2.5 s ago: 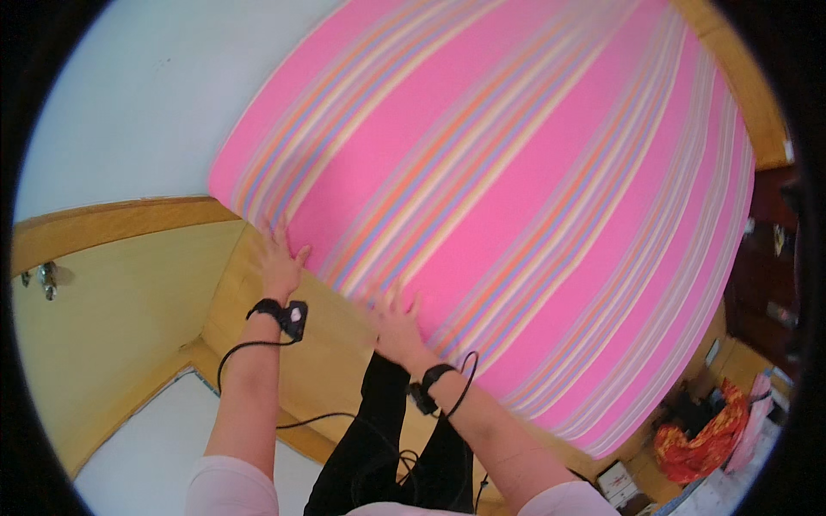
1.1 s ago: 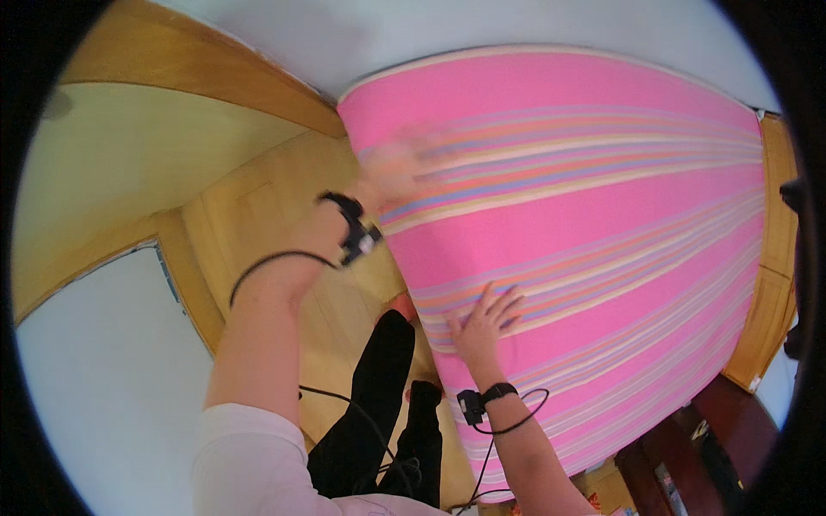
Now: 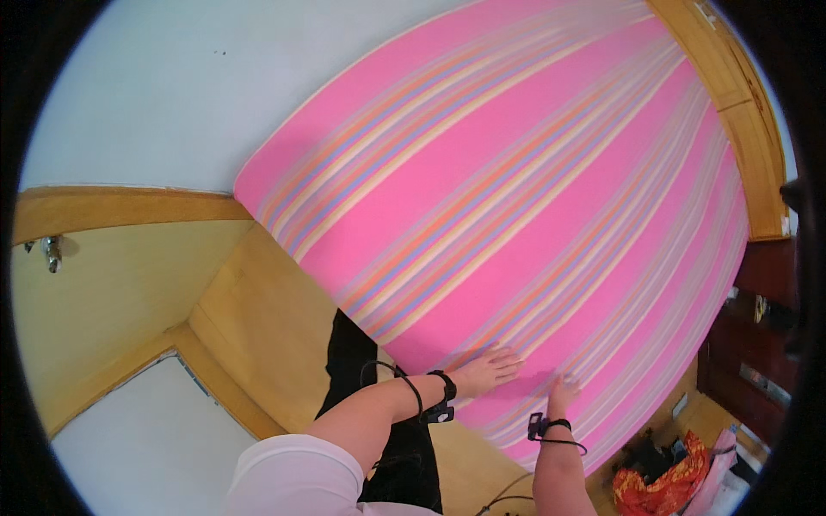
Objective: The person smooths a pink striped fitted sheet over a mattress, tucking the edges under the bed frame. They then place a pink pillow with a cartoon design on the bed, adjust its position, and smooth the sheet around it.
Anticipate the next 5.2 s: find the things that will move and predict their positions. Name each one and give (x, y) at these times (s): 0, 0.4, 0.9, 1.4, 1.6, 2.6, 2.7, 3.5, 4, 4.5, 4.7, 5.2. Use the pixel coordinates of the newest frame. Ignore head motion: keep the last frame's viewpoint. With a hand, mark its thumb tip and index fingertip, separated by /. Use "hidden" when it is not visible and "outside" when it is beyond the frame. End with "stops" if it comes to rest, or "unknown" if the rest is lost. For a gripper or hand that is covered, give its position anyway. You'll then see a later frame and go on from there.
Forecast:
left hand: (499, 382)/(520, 366) (401, 223)/(414, 191) (340, 172)/(343, 138) (333, 172)/(341, 131) (330, 175)/(339, 134) (348, 306)/(353, 287) (340, 303)/(341, 295) (293, 269)/(289, 274) (438, 296)/(429, 294) (411, 402)/(404, 403) (408, 389)/(402, 390) (553, 496)/(551, 490)
right hand: (553, 370)/(574, 369) (519, 228)/(551, 234) (341, 142)/(354, 112) (466, 90)/(501, 83) (399, 92)/(430, 72) (457, 395)/(455, 386) (521, 415)/(521, 407) outside outside outside outside outside

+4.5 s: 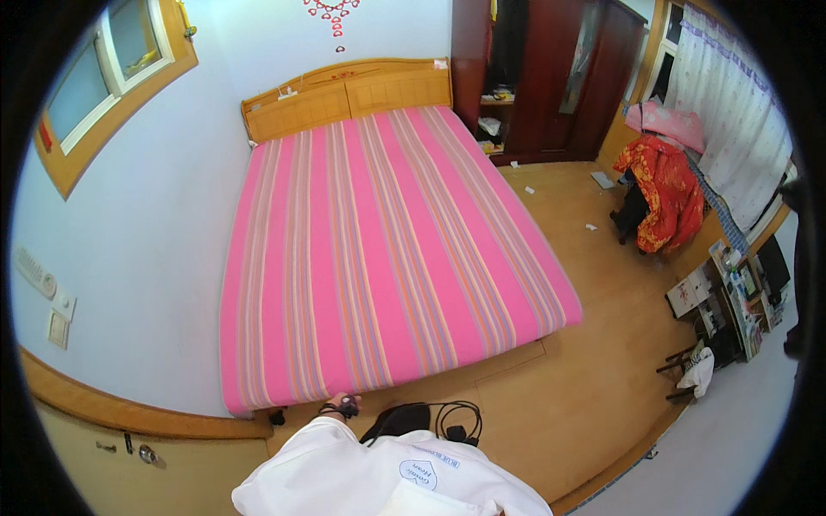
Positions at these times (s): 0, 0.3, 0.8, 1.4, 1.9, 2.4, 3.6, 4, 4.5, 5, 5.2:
pink cartoon pillow towel: (669, 123) (669, 123) (669, 123) (669, 123) (669, 123) (669, 123) (669, 123) (668, 124) (667, 124) (651, 91) (636, 86)
navy checked pillow: hidden hidden hidden hidden hidden hidden (647, 75) (641, 104) (638, 107) (639, 82) (623, 80)
left hand: (358, 395)/(359, 399) (335, 387)/(338, 391) (546, 312)/(540, 313) (754, 180)/(755, 190) unknown
right hand: (526, 474)/(523, 478) (560, 467)/(557, 472) (606, 482)/(598, 478) (675, 382)/(675, 386) (684, 317)/(681, 320) (686, 287)/(683, 287) (662, 87)/(656, 85) (657, 124)/(655, 127) (653, 125)/(651, 128) (652, 93)/(652, 93) (644, 91)/(645, 89)

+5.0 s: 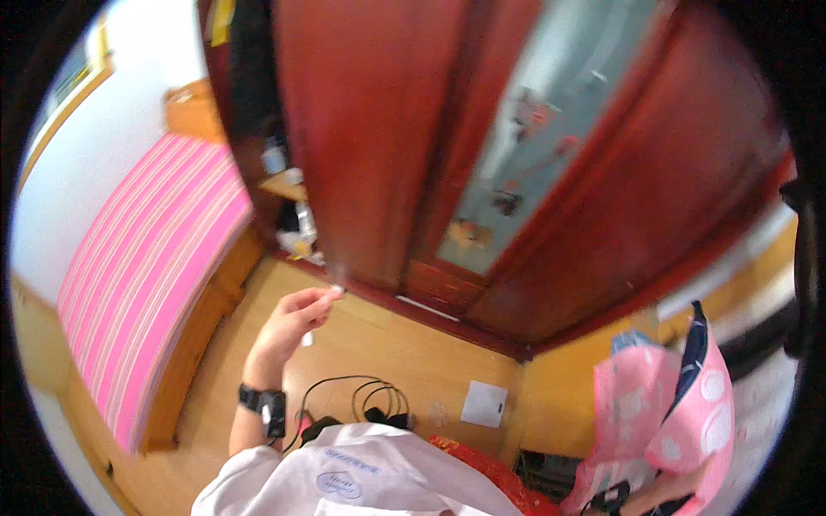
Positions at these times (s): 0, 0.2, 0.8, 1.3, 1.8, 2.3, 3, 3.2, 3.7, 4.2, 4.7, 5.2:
pink cartoon pillow towel: (697, 413) (656, 373) (223, 287) (168, 264) (150, 285) (188, 293) (180, 293) (171, 285) (150, 254) (182, 260) (146, 233) (131, 193)
navy checked pillow: (690, 355) (634, 315) (218, 314) (139, 265) (120, 230) (127, 298) (137, 341) (129, 324) (140, 298) (163, 254) stops
left hand: (331, 301)/(341, 302) (334, 310)/(343, 309) (183, 358)/(193, 354) (129, 329)/(135, 319) (126, 345)/(125, 346) (222, 339)/(222, 343) (226, 313)/(229, 326) (201, 306)/(200, 322) (130, 301)/(116, 302) (187, 313)/(193, 322) (148, 266)/(146, 269) (152, 240)/(150, 235)
right hand: (681, 439)/(690, 422) (654, 426)/(674, 411) (302, 269)/(318, 252) (185, 216)/(179, 206) (157, 213)/(149, 213) (242, 228)/(245, 220) (213, 252)/(222, 253) (205, 251)/(211, 254) (209, 274)/(209, 278) (205, 293)/(206, 297) (182, 248)/(183, 247) (154, 232)/(137, 241)

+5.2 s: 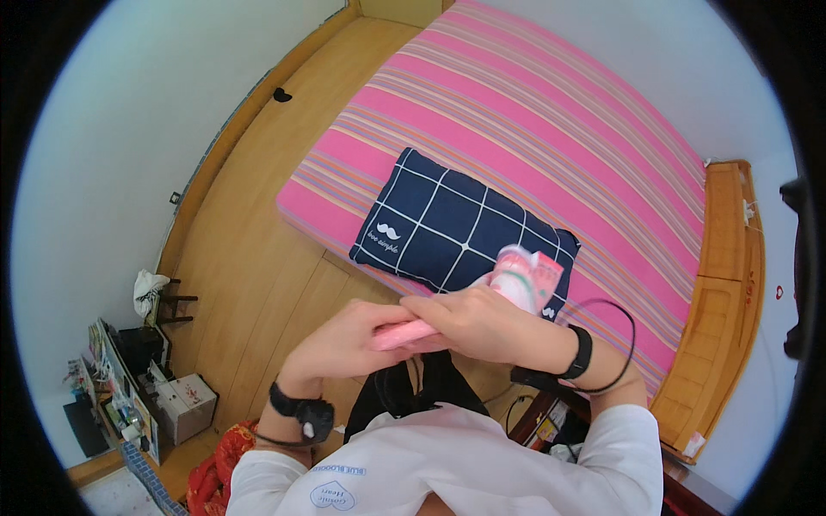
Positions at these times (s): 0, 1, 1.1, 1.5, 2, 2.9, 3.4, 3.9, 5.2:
pink cartoon pillow towel: (510, 286) (244, 365) (202, 370) (257, 380) (147, 400) (168, 354) (142, 369) (234, 409) (377, 371)
left hand: (410, 353)/(429, 334) (158, 381)/(157, 377) (120, 396)/(114, 388) (207, 429)/(208, 427) (122, 449)/(113, 444) (85, 430)/(90, 423) (65, 409)/(58, 407) (151, 409)/(149, 400) (208, 344)/(203, 339)
right hand: (431, 347)/(409, 304) (314, 281)/(290, 267) (253, 250)/(225, 231) (310, 338)/(309, 334) (194, 362)/(166, 358) (285, 192)/(283, 185) (294, 294)/(264, 248) (304, 366)/(292, 358) (530, 387)/(529, 385)

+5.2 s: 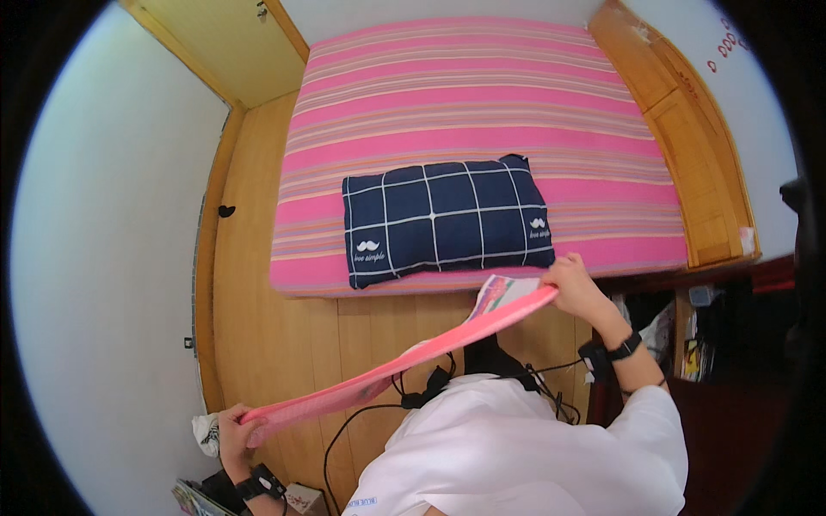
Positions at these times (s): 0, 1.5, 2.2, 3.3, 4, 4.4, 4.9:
pink cartoon pillow towel: (407, 361) (448, 238) (449, 245) (445, 240) stops
left hand: (263, 421)/(257, 420) (349, 261)/(349, 270) (352, 290)/(352, 297) (324, 363)/(308, 375) (408, 239)/(404, 244) (310, 354)/(308, 358) (394, 260)/(374, 249)
right hand: (544, 293)/(542, 292) (562, 228)/(569, 239) (565, 254)/(577, 264) (478, 235)/(481, 221) (477, 237)/(477, 222) (476, 238)/(477, 222) (470, 234)/(469, 216)

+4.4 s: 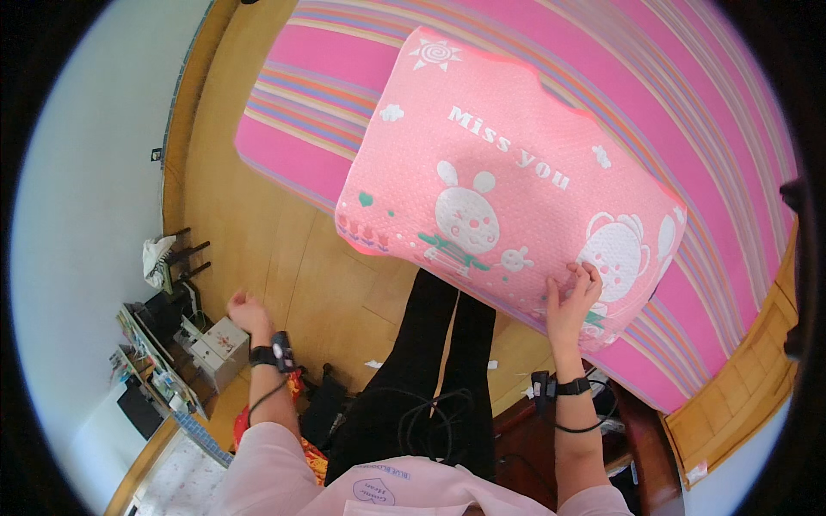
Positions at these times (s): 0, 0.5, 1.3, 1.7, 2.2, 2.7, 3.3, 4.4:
left hand: (252, 288)/(249, 291) (420, 234)/(397, 201) (458, 130)/(468, 102) (513, 156)/(527, 123) (513, 158)/(525, 127) (581, 132)/(564, 114) (586, 126)/(576, 113) (330, 89)/(305, 66)
right hand: (553, 281)/(573, 266) (551, 277)/(572, 256) (572, 208)/(599, 183) (606, 167)/(615, 161) (623, 171)/(626, 170) (535, 435)/(546, 443) (503, 415)/(502, 416) (527, 404)/(527, 411)

